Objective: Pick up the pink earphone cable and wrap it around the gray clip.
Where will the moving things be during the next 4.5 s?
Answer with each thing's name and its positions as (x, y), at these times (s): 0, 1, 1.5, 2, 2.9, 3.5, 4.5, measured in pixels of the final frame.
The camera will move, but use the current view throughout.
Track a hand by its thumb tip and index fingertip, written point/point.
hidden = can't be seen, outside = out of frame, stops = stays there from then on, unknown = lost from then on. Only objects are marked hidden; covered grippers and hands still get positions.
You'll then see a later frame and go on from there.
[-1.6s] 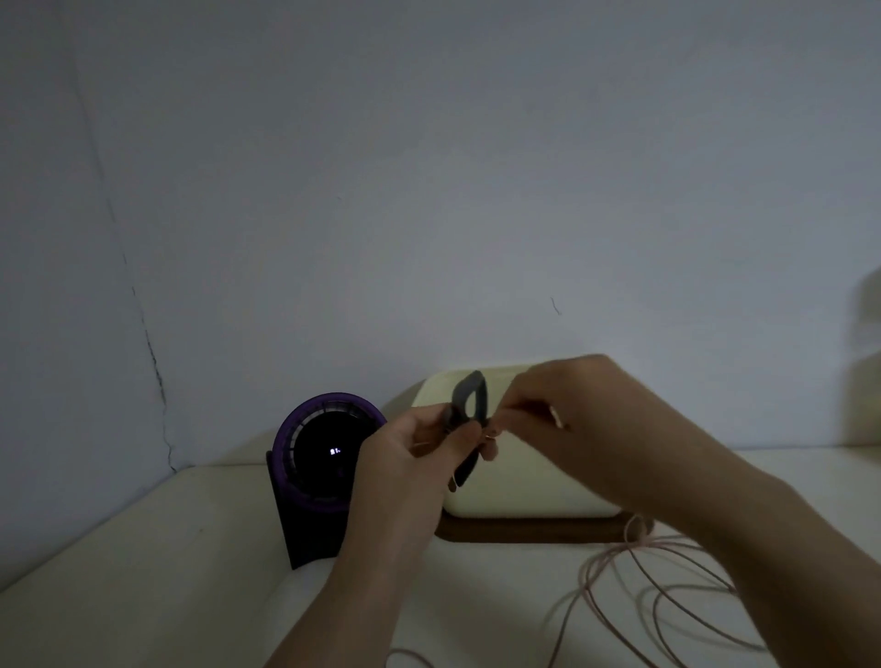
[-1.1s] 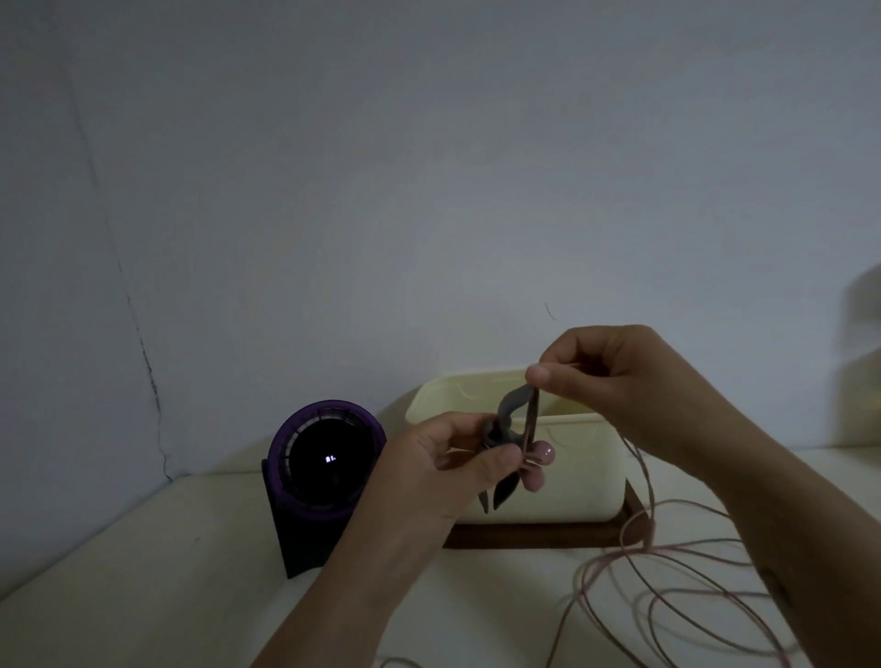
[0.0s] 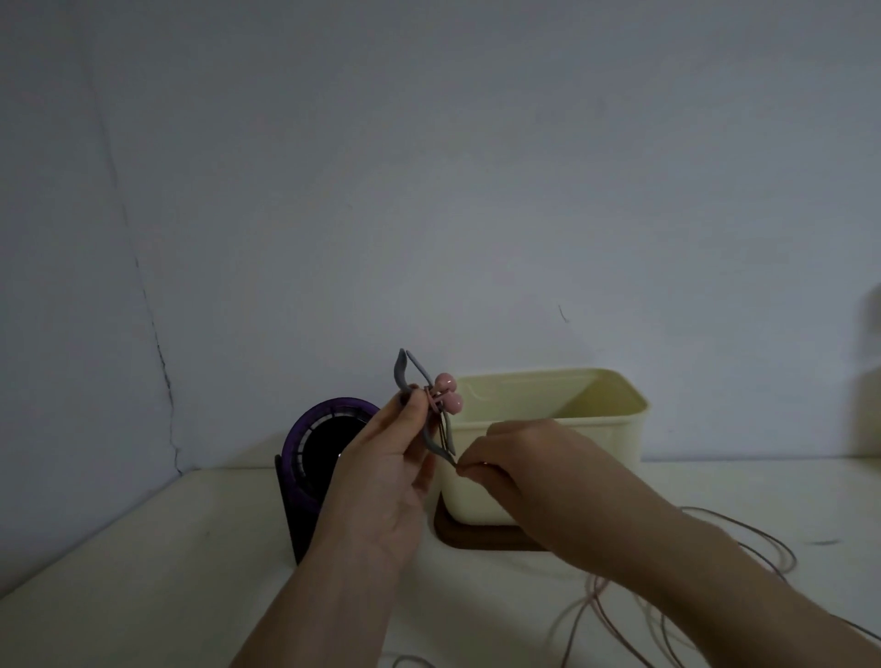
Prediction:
gray clip: (421, 405) (507, 434) (519, 426) (495, 393) (500, 434) (513, 440) (448, 392)
pink earphone cable: (600, 581) (679, 554) (685, 535) (624, 560) (672, 551) (681, 545) (603, 575)
left hand: (428, 391)/(447, 380) (516, 442)/(525, 416) (521, 427)/(544, 402) (498, 404)/(521, 375) (500, 445)/(511, 422) (511, 451)/(523, 427) (451, 387)/(478, 366)
right hand: (459, 452)/(453, 470) (532, 402)/(532, 412) (555, 367)/(554, 384) (489, 409)/(510, 455) (517, 398)/(526, 426) (573, 364)/(566, 376) (483, 418)/(488, 465)

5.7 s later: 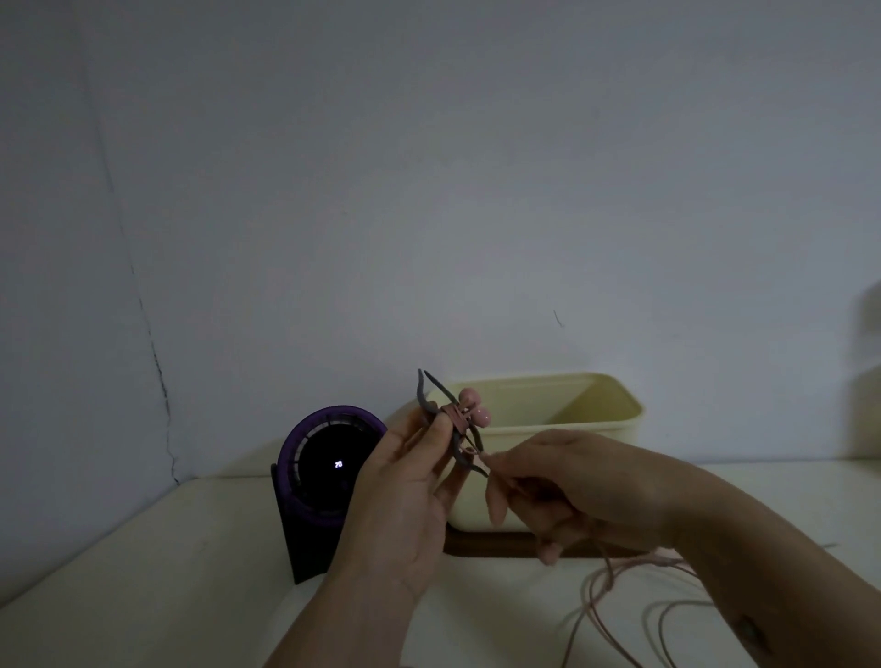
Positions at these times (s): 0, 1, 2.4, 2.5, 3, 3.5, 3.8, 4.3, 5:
gray clip: (447, 423) (548, 459) (521, 455) (523, 454) (543, 458) (464, 411) (445, 417) (501, 458) (523, 466)
pink earphone cable: (606, 567) (563, 463) (542, 457) (545, 457) (560, 461) (471, 400) (452, 405) (518, 455) (541, 466)
left hand: (451, 419)/(469, 396) (555, 456)/(571, 430) (525, 454)/(534, 432) (525, 455)/(539, 432) (553, 461)/(563, 434) (459, 412)/(484, 382) (440, 416)/(461, 392) (499, 466)/(514, 441) (514, 470)/(540, 438)
right hand: (476, 454)/(490, 520) (531, 366)/(547, 417) (527, 385)/(536, 395) (549, 374)/(538, 386) (535, 376)/(536, 415) (484, 432)/(484, 472) (475, 469)/(466, 481) (519, 419)/(538, 427) (554, 375)/(546, 385)

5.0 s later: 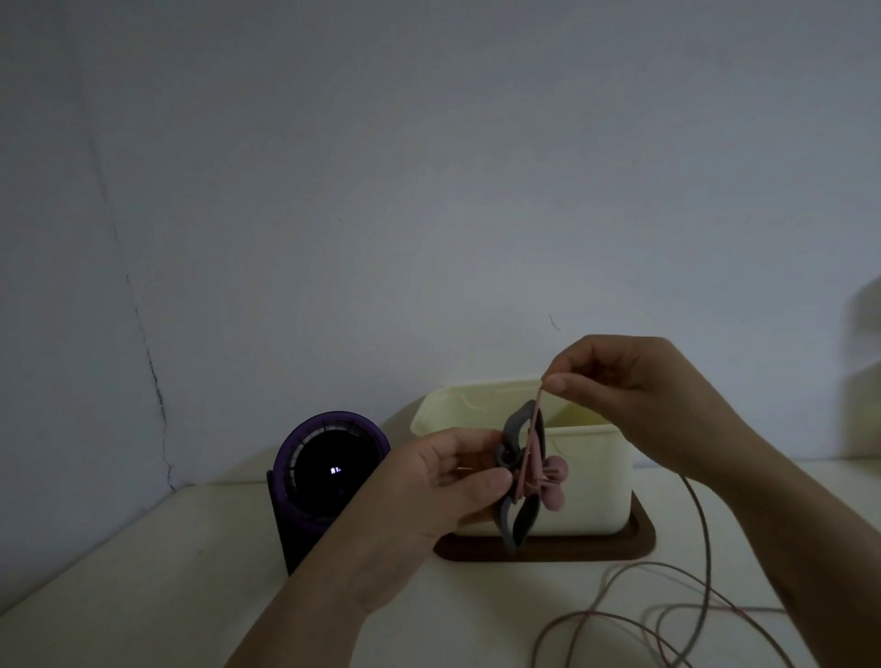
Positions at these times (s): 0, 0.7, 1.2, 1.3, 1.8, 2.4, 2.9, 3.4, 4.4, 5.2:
gray clip: (518, 471) (460, 415) (428, 406) (396, 387) (322, 373) (409, 380) (479, 439) (527, 461) (437, 414) (517, 462)
pink earphone cable: (535, 471) (470, 404) (436, 400) (403, 380) (332, 364) (415, 373) (493, 445) (545, 465) (444, 407) (531, 463)
left hand: (509, 475)/(534, 443) (447, 416)/(461, 382) (426, 408)/(457, 377) (392, 391)/(418, 356) (319, 376)/(330, 341) (403, 387)/(422, 346) (478, 440)/(493, 415) (518, 465)/(536, 428) (434, 416)/(454, 387) (506, 468)/(528, 433)
right hand: (547, 380)/(540, 389) (476, 451)/(477, 484) (505, 494)/(467, 506) (515, 473)/(472, 474) (569, 481)/(584, 520) (464, 430)/(445, 452) (485, 425)/(494, 448) (553, 381)/(547, 400) (475, 456)/(462, 475) (552, 346)/(534, 388)

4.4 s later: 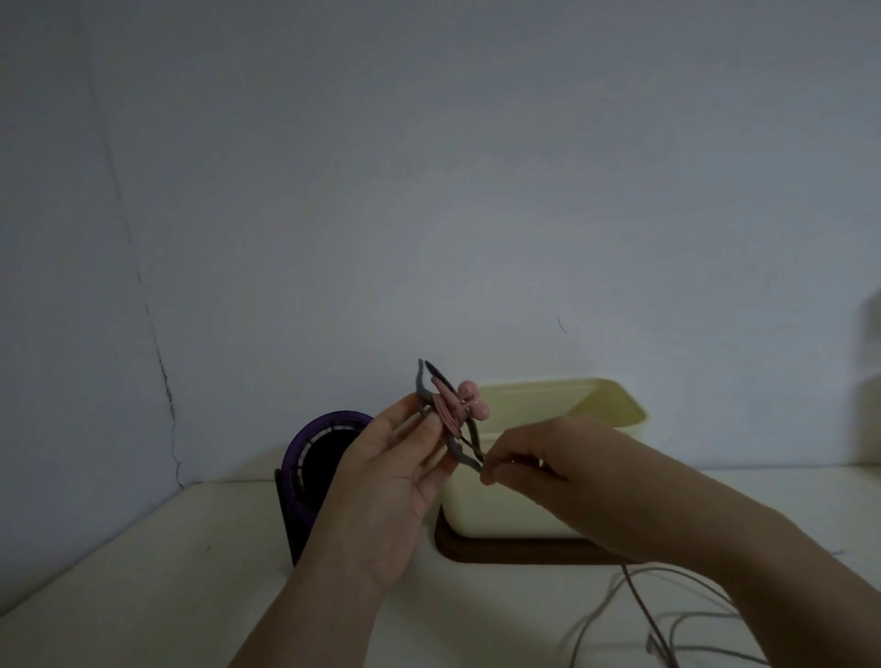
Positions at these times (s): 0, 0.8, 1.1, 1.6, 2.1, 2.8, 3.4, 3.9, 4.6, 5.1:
gray clip: (446, 415) (526, 464) (533, 447) (447, 408) (494, 461) (531, 466) (456, 401) (444, 416) (441, 427) (452, 434)
pink earphone cable: (453, 408) (540, 465) (546, 447) (453, 402) (510, 462) (544, 470) (462, 393) (454, 409) (446, 417) (454, 424)
left hand: (443, 417)/(462, 388) (514, 469)/(537, 435) (526, 454)/(549, 419) (439, 408)/(464, 382) (489, 463)/(508, 433) (517, 471)/(542, 430) (446, 401)/(480, 370) (432, 414)/(445, 383) (436, 424)/(467, 405) (448, 432)/(475, 416)
right hand: (484, 457)/(470, 476) (562, 348)/(543, 390) (509, 403)/(515, 438) (481, 457)/(466, 485) (532, 413)/(534, 427) (574, 381)/(543, 399) (479, 448)/(479, 479) (505, 427)/(492, 451) (501, 472)/(471, 495) (499, 462)/(467, 483)

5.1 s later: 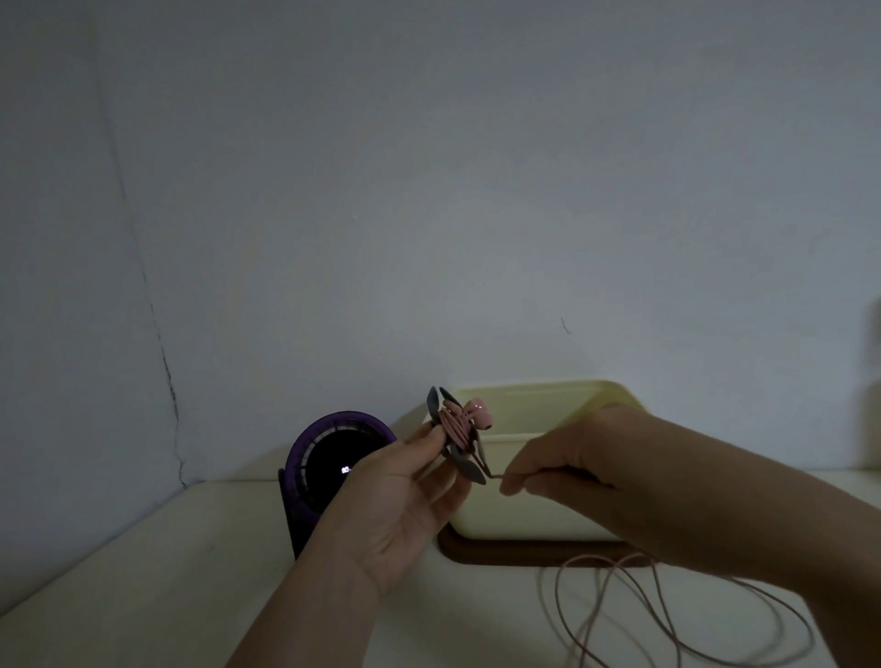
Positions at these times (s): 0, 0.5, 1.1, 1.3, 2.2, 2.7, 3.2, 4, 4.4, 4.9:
gray clip: (457, 435) (478, 448) (519, 494) (508, 489) (538, 476) (438, 415) (456, 441) (482, 465) (526, 491) (533, 481)
pink earphone cable: (460, 426) (485, 440) (532, 487) (519, 482) (550, 475) (442, 409) (464, 433) (490, 458) (540, 489) (546, 483)
left hand: (453, 433)/(480, 418) (470, 444)/(491, 419) (525, 473)/(529, 455) (513, 470)/(524, 455) (516, 473)/(536, 437) (432, 416)/(458, 392) (447, 435)/(470, 410) (477, 460)/(495, 443) (511, 485)/(531, 458) (514, 483)/(528, 446)
right hand: (504, 464)/(472, 485) (539, 413)/(529, 446) (520, 407)/(513, 435) (519, 408)/(509, 433) (542, 397)/(536, 418) (483, 475)/(476, 500) (497, 468)/(487, 491) (509, 458)/(508, 482) (537, 392)/(557, 424) (535, 379)/(533, 419)

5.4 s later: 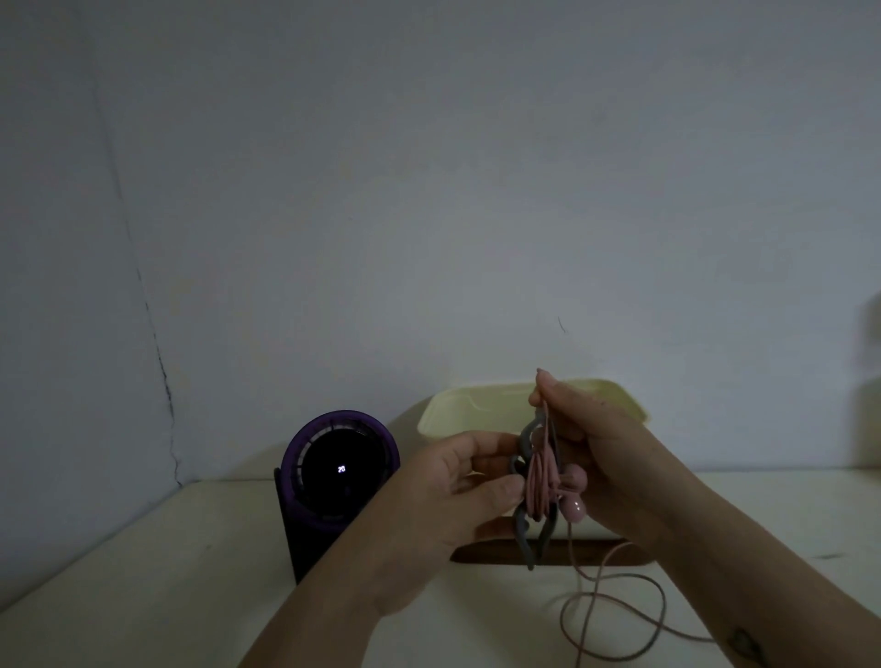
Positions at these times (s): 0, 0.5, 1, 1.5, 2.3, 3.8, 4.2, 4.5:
gray clip: (535, 488) (492, 415) (449, 411) (435, 418) (504, 480) (497, 488) (538, 497) (561, 487)
pink earphone cable: (544, 481) (498, 409) (452, 403) (437, 411) (517, 483) (510, 489) (548, 502) (564, 496)
left hand: (524, 486)/(539, 448) (482, 422)/(507, 390) (445, 411)/(477, 382) (430, 419)/(450, 394) (492, 481)/(514, 448) (482, 483)/(504, 455) (524, 495)/(551, 459) (553, 497)/(571, 445)
right hand: (535, 374)/(527, 411) (493, 442)/(504, 478) (470, 489)/(454, 441) (472, 460)/(457, 480) (533, 415)/(532, 430) (518, 439)/(537, 443) (589, 339)/(581, 372) (576, 370)/(570, 398)

